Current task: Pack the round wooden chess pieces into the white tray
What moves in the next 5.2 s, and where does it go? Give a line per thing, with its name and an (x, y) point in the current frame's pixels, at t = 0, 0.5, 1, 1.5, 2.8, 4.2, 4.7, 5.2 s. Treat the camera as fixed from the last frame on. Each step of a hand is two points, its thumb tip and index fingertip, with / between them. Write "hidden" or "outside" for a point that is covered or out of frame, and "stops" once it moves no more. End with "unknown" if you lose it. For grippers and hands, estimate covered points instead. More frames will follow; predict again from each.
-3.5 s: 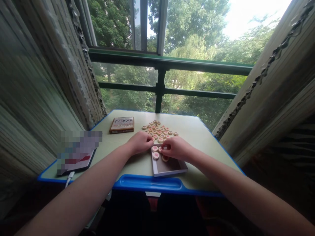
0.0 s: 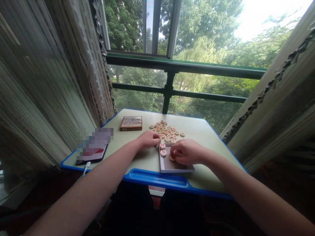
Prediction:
round wooden chess piece with red character: (174, 153) (174, 150) (173, 147) (172, 149) (174, 151) (171, 144) (166, 149) (165, 148)
right hand: (178, 157)/(173, 157) (178, 154)/(173, 153) (174, 151)/(172, 148) (176, 151)/(170, 150) (177, 153)/(175, 155) (171, 149)/(170, 148) (168, 153)/(163, 150) (168, 151)/(164, 151)

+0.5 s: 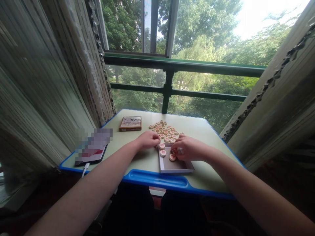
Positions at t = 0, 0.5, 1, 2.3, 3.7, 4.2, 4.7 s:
round wooden chess piece with red character: (174, 150) (173, 147) (172, 149) (174, 151) (170, 144) (165, 149) (164, 148)
right hand: (178, 154)/(172, 153) (174, 151)/(171, 148) (175, 151)/(170, 150) (177, 153)/(174, 155) (170, 149)/(169, 148) (167, 153)/(163, 150) (168, 152)/(164, 151)

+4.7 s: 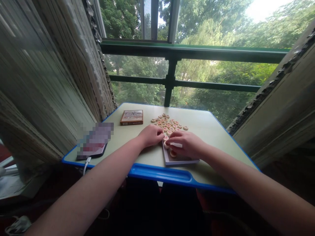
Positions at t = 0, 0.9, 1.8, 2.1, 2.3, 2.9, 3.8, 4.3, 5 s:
right hand: (171, 146)/(167, 146) (173, 154)/(176, 153) (174, 154)/(173, 154) (172, 154)/(173, 153) (171, 154)/(173, 154) (177, 150)/(176, 153) (176, 148)/(170, 148) (175, 148)/(170, 148) (183, 128)/(180, 128)

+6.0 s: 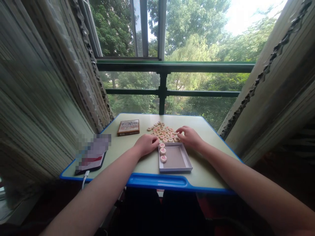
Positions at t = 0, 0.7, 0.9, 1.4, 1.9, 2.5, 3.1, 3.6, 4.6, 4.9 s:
left hand: (158, 140)/(154, 146) (159, 140)/(155, 146) (159, 139)/(155, 146) (159, 140)/(155, 146) (158, 140)/(154, 146) (141, 122)/(136, 128) (146, 128)/(140, 132) (148, 130)/(142, 134) (157, 139)/(152, 147) (156, 137)/(153, 141)

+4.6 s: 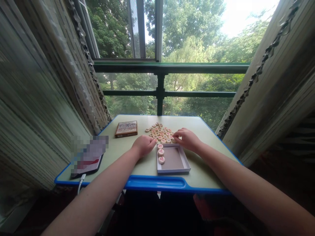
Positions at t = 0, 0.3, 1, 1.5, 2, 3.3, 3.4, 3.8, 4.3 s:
left hand: (155, 140)/(150, 148) (154, 138)/(152, 143) (157, 143)/(156, 139) (157, 142)/(156, 140) stops
right hand: (175, 137)/(173, 139) (177, 134)/(174, 135) (169, 147)/(164, 140) (169, 146)/(165, 141) (169, 144)/(168, 145) (168, 141)/(167, 144) (169, 140)/(166, 143) (168, 144)/(166, 143) (168, 147)/(165, 143)

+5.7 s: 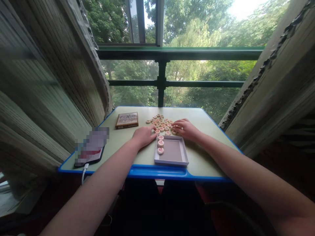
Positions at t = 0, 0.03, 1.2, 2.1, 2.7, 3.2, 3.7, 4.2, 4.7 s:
round wooden chess piece: hidden hidden hidden hidden hidden (167, 129) (168, 130) (163, 145) (161, 147)
left hand: (159, 133)/(155, 131) (159, 132)/(155, 131) (160, 130)/(161, 128) (161, 126)/(160, 126) (161, 123)/(162, 122) (160, 125)/(160, 122) (158, 124)/(157, 118) (159, 126)/(159, 122) (158, 127)/(159, 123)
right hand: (174, 126)/(170, 127) (173, 126)/(170, 127) (172, 127)/(175, 128) (171, 126)/(174, 126) (171, 124)/(169, 122) (172, 126)/(169, 122) (169, 132)/(167, 128) (163, 149)/(161, 146) (160, 153)/(161, 149)

